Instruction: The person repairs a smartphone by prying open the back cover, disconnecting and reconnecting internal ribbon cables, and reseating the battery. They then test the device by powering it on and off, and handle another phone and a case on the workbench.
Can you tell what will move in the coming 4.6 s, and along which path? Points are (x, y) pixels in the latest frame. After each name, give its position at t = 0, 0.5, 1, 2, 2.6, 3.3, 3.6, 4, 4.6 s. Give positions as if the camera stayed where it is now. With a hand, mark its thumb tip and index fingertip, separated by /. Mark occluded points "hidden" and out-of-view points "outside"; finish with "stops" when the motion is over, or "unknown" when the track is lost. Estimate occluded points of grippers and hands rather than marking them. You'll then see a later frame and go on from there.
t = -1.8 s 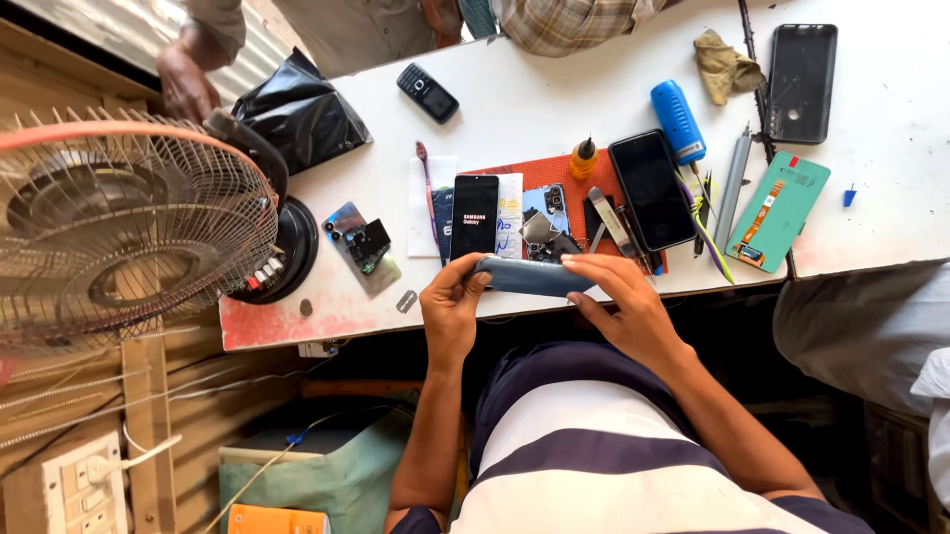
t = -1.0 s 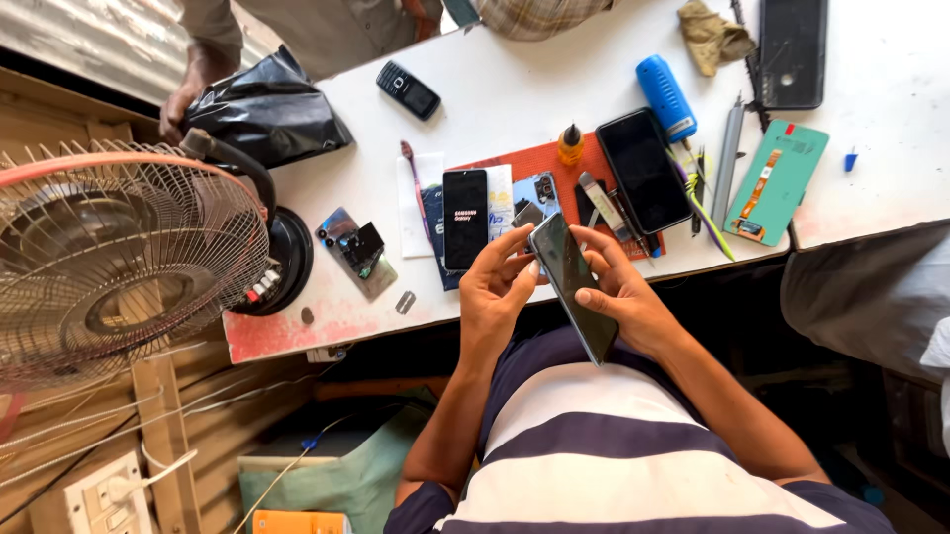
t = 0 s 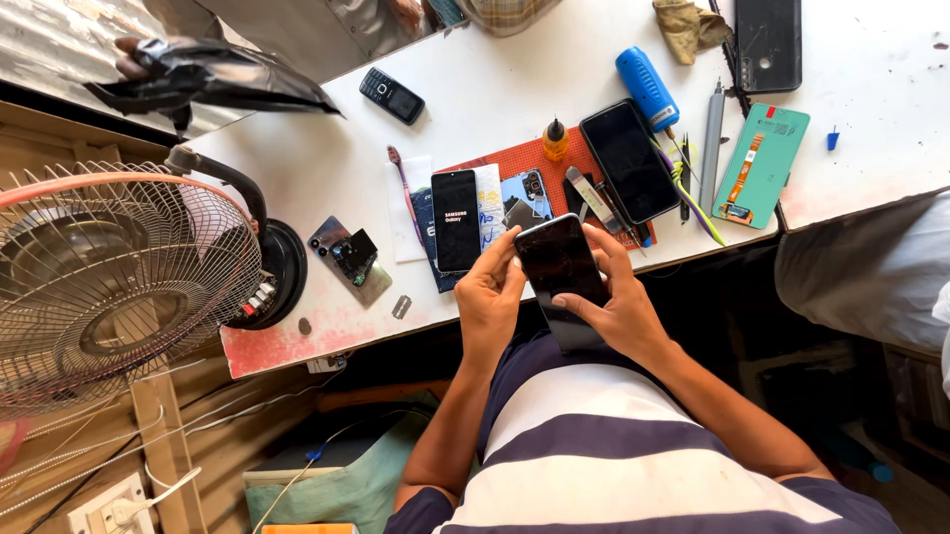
blue smartphone with cracked black screen: (564, 282) (561, 286) (563, 290) (587, 285) (717, 307) (778, 346) (768, 336) (765, 277) (699, 271)
small SIM card tray: hidden hidden hidden (545, 251) (667, 176) (755, 64) (758, 51) stops
left hand: (518, 261)/(515, 228) (513, 267)/(511, 235) (512, 261)/(518, 238) (527, 252)/(540, 234) (653, 173)/(664, 164) (753, 42)/(755, 39) (779, 41)/(776, 35) (669, 295)/(692, 274) (619, 335)/(630, 313)
right hand: (557, 302)/(589, 227) (554, 307)/(581, 231) (555, 309)/(580, 234) (579, 296)/(615, 229) (707, 308)/(772, 269) (772, 343)/(840, 332) (764, 332)/(831, 320) (769, 275)/(808, 245) (699, 275)/(733, 230)

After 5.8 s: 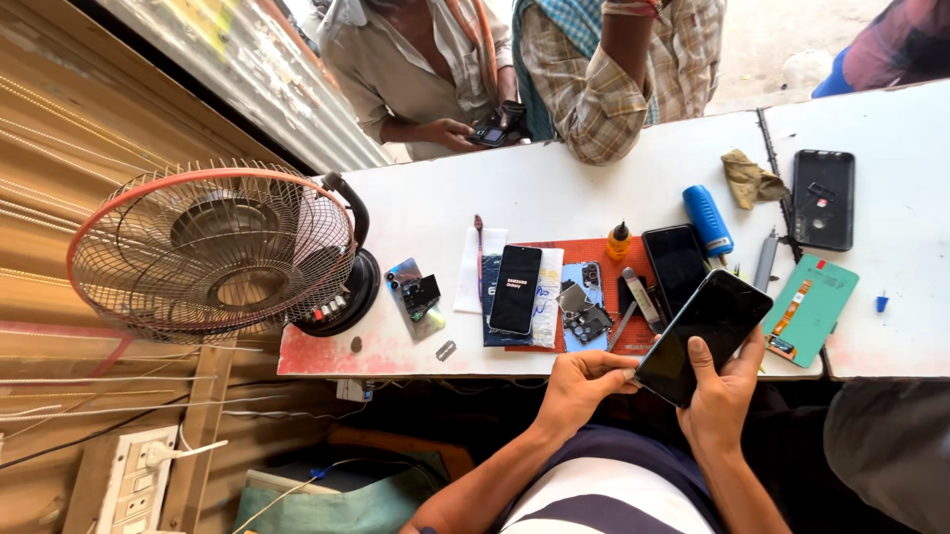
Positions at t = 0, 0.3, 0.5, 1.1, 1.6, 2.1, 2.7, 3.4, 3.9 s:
blue smartphone with cracked black screen: (704, 337) (702, 337) (698, 337) (676, 337) (662, 345) (649, 350) (642, 352) (634, 363) (637, 365)
left hand: (626, 370)/(638, 361) (628, 371)/(638, 364) (625, 372)/(635, 365) (614, 374)/(622, 366) (614, 370)/(620, 362) (612, 358)/(615, 355) (606, 351)/(608, 345) (603, 337)/(607, 326) (601, 318)/(602, 291)
right hand: (693, 340)/(742, 305) (690, 341)/(728, 307) (687, 340)/(722, 309) (668, 340)/(690, 312) (656, 345)/(671, 318) (643, 348)/(651, 323) (636, 354)/(641, 326) (628, 362)/(633, 326) (633, 370)/(634, 329)

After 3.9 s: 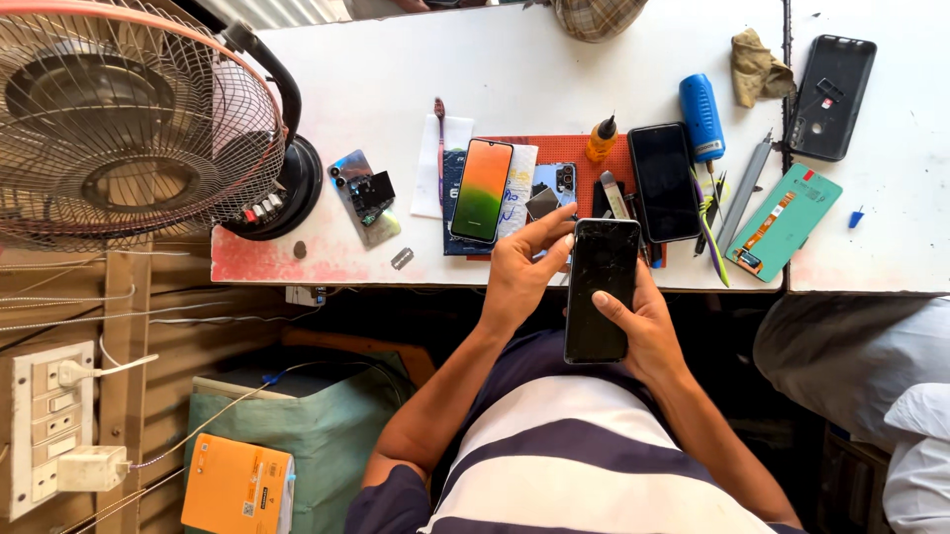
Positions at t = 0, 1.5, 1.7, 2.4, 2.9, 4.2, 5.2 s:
blue smartphone with cracked black screen: (601, 291) (653, 329) (637, 349) (653, 344) (671, 330) (614, 304) (620, 305)
left hand: (569, 237)/(574, 205) (604, 271)/(622, 256) (595, 300)/(618, 272) (584, 299)/(604, 292) (594, 318)/(608, 320) (586, 266)/(601, 238) (601, 263)/(616, 226)
right hand: (597, 296)/(602, 251) (654, 338)/(651, 288) (639, 363)/(626, 312) (683, 336)/(691, 305) (683, 316)/(684, 285) (659, 269)/(637, 238) (671, 269)/(653, 239)

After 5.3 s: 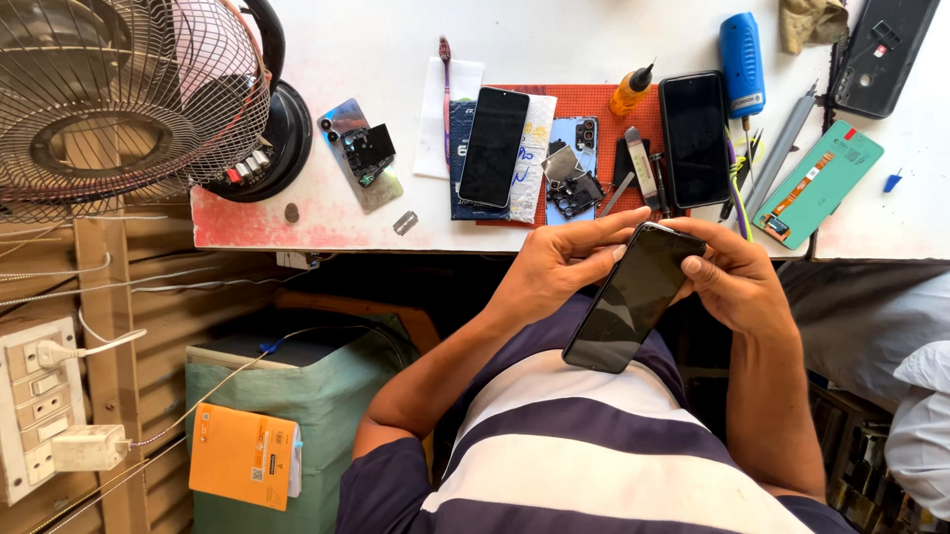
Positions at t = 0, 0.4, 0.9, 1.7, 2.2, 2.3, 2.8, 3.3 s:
blue smartphone with cracked black screen: (634, 297) (629, 300) (614, 304) (597, 308) (609, 291) (615, 296) (635, 303) (637, 308)
left hand: (618, 253)/(641, 212) (619, 239)/(642, 219) (588, 237)/(614, 226) (557, 248)/(581, 230) (543, 269)/(577, 227) (550, 279)/(587, 228) (578, 288)/(616, 233) (582, 296)/(625, 239)
right hand: (691, 259)/(672, 225) (684, 261)/(660, 228) (661, 256)/(642, 210) (593, 293)/(600, 251) (636, 292)/(631, 253) (643, 296)/(638, 258) (663, 301)/(659, 263) (666, 305)/(660, 269)

